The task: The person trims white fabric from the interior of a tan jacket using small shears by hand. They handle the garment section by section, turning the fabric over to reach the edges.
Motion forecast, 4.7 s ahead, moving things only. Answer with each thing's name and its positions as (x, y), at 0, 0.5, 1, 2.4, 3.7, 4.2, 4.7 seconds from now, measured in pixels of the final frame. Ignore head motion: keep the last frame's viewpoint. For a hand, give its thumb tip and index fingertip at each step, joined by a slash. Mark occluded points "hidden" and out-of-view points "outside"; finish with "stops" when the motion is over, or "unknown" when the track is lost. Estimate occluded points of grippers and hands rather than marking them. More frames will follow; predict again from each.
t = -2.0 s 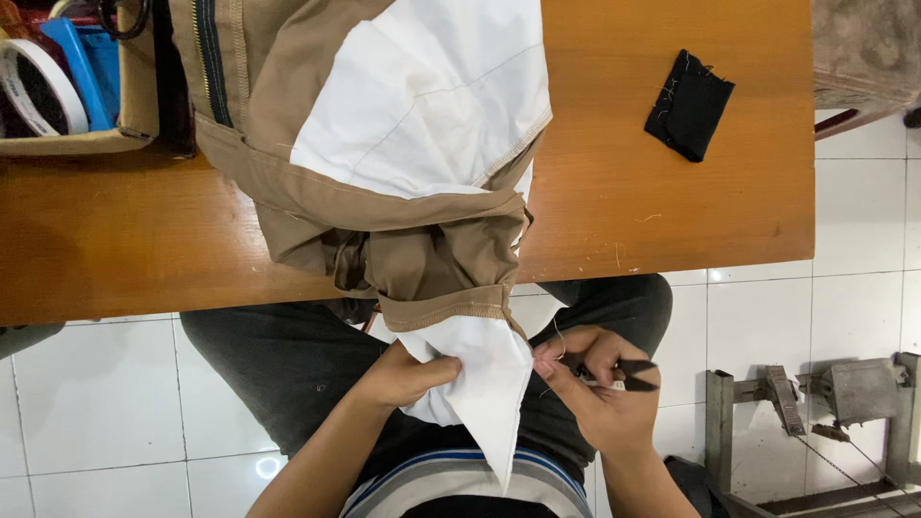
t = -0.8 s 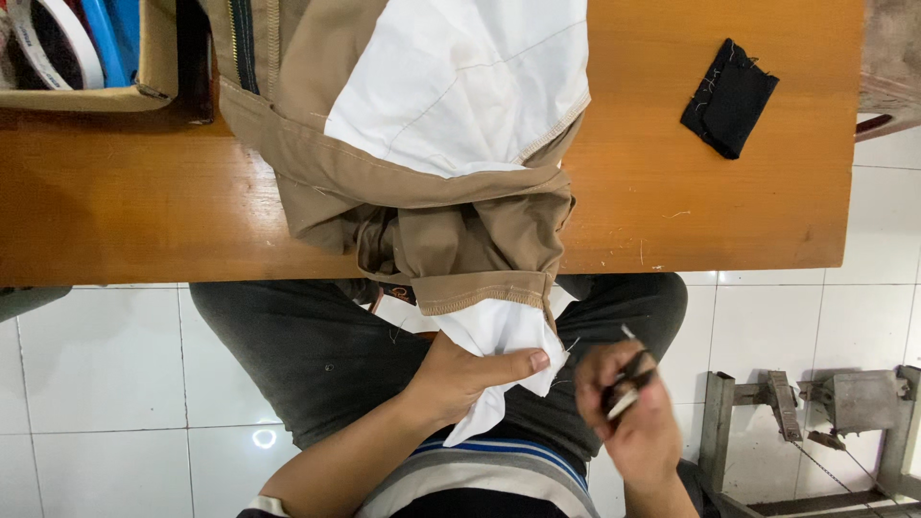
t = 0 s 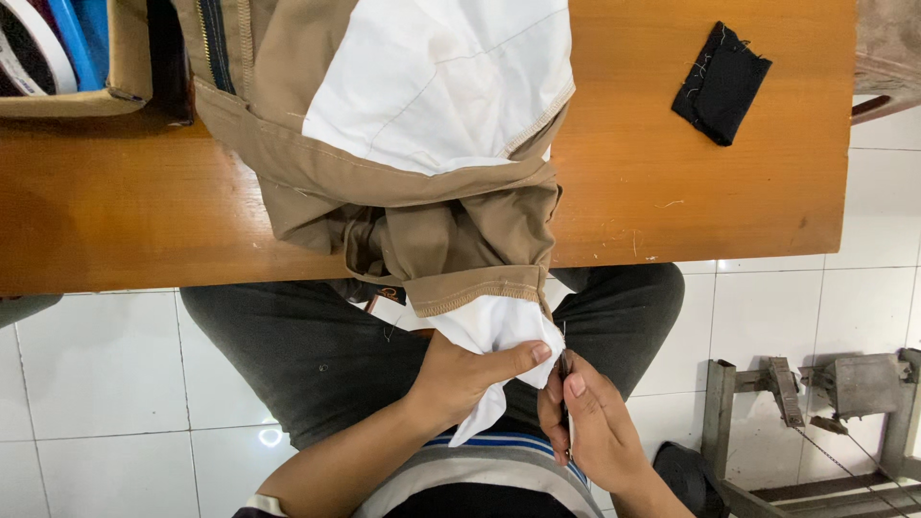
small thread shears: (567, 396) (556, 388) stops
left hand: (546, 342)/(527, 326) (549, 344)/(529, 336) (550, 346)/(534, 369) stops
right hand: (571, 373)/(555, 407) (564, 370)/(551, 400) (561, 365)/(536, 389) (575, 361)/(551, 388) (571, 354)/(548, 386) (578, 360)/(547, 389) (571, 350)/(539, 384)

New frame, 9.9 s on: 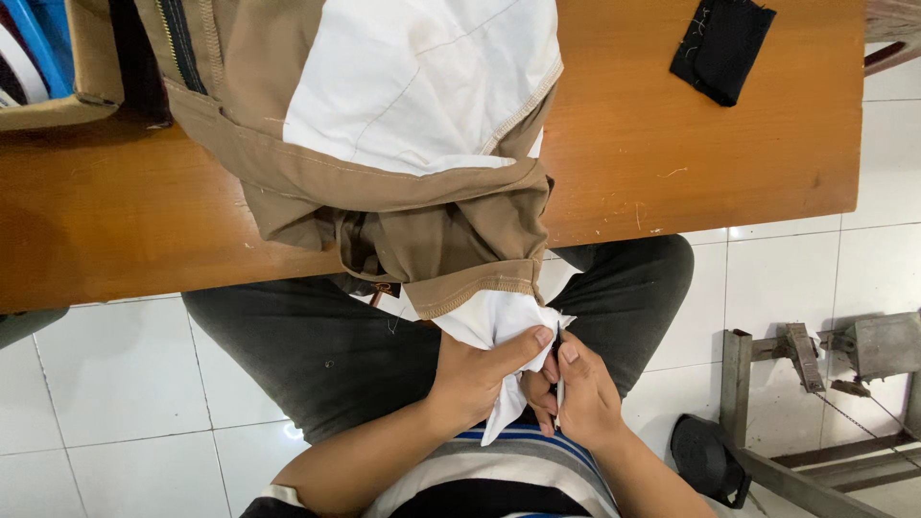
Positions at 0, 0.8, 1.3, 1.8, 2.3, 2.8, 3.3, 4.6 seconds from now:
small thread shears: (558, 377) (558, 375) (557, 360) (618, 364) (612, 352) (601, 364) (568, 354) (567, 348)
left hand: (549, 328)/(545, 349) (544, 331)/(531, 326) (543, 330)/(529, 303) (533, 337)/(520, 294) (539, 335)/(528, 299) (537, 338)/(520, 291) (532, 340)/(532, 329) (540, 342)/(534, 320)
right hand: (570, 345)/(553, 377) (566, 352)/(552, 383) (556, 347)/(548, 372) (607, 381)/(597, 357) (579, 323)/(578, 318) (565, 385)/(582, 319) (571, 369)/(573, 340) (577, 355)/(575, 347)

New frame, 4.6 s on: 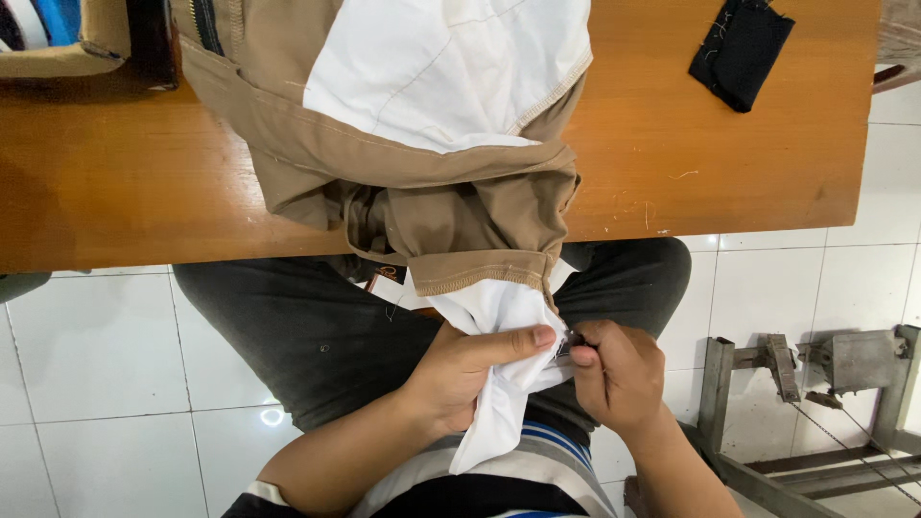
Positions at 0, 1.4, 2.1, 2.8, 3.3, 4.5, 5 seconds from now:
tan garment with white lining: (427, 144) (427, 144) (428, 141) (422, 133) (391, 112) (438, 18) (403, 102)
small thread shears: (573, 344) (571, 342) (677, 300) (643, 296) (676, 297) hidden (658, 169)
left hand: (551, 336)/(544, 313) (542, 335)/(541, 314) (535, 317)/(524, 276) (506, 330)/(507, 288) (307, 326)/(278, 298) (554, 360)/(541, 266) (305, 227)/(336, 157)
right hand: (584, 351)/(580, 344) (570, 353)/(575, 331) (665, 298)/(621, 311) (630, 325)/(596, 299) (676, 299)/(649, 293) outside (566, 353)/(578, 313)

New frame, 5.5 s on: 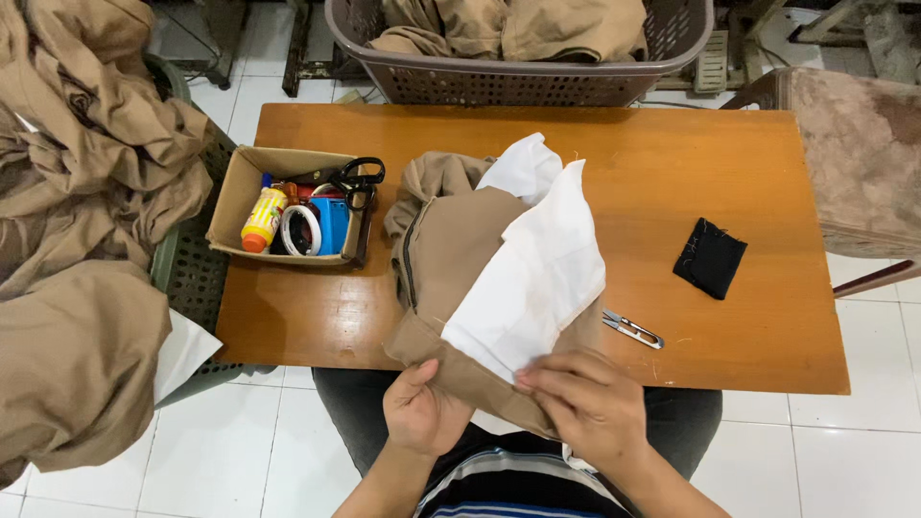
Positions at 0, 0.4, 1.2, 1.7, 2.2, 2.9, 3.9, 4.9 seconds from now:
tan garment with white lining: (497, 288) (500, 291) (500, 294) (498, 301) (512, 312) (517, 316) (511, 313) (510, 311)
small thread shears: (633, 329) (633, 329) (633, 329) (633, 329) (630, 323) (601, 434) (594, 436) (591, 438)
left hand: (434, 360)/(460, 318) (444, 369)/(469, 329) (498, 418)/(498, 405) (494, 380)/(501, 356) (539, 427)/(536, 419) (549, 429)/(545, 433) (547, 431)/(546, 434) (549, 437)/(543, 442)
right hand: (526, 378)/(520, 374) (543, 351)/(542, 327) (500, 364)/(498, 360) (637, 317)/(647, 298) (652, 346)/(648, 324) (578, 447)/(605, 411) (576, 449)/(602, 416) (575, 447)/(599, 424)

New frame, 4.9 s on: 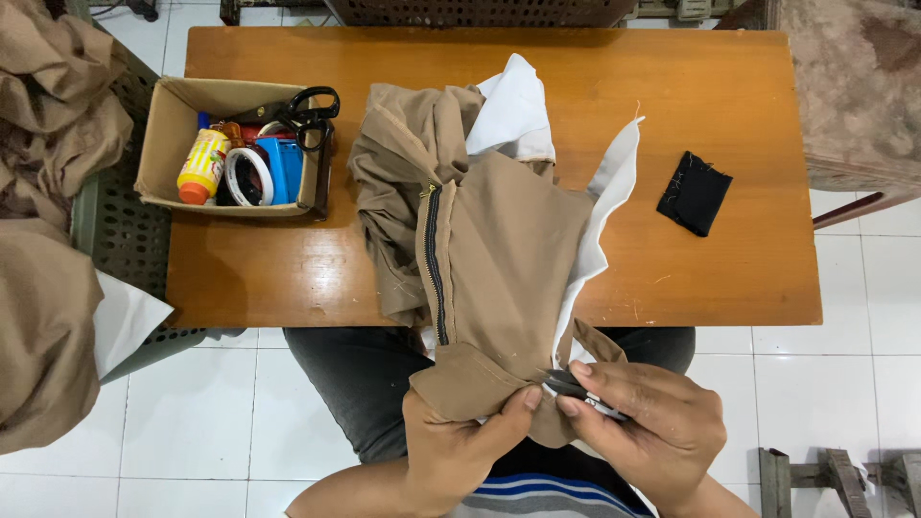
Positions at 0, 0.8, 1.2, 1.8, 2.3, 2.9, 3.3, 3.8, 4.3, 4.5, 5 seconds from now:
tan garment with white lining: (489, 259) (487, 260) (489, 253) (464, 239) (470, 245) (452, 260) (448, 253) (450, 252) (459, 253) (454, 252) (452, 249)
small thread shears: (581, 391) (659, 390) (706, 351) (564, 465) (514, 409) (643, 276) (624, 329) (607, 390) (612, 462) (628, 456) (721, 380)
left hand: (535, 391)/(529, 397) (526, 381)/(520, 402) (451, 361)/(459, 346) (361, 321)/(366, 291) (450, 373)/(430, 342) (369, 391)/(348, 368) (345, 375)/(278, 365) (510, 324)/(515, 297) (523, 356)/(527, 363) (515, 361)/(524, 370) (514, 363)/(514, 350)
right hand: (561, 398)/(587, 373) (624, 403)/(630, 353) (644, 332)/(643, 346) (522, 392)/(537, 409) (516, 423)/(547, 437) (577, 255)/(623, 290) (569, 295)/(611, 338) (562, 341)/(596, 374) (533, 387)/(589, 424) (549, 391)/(594, 431) (634, 346)/(684, 377)

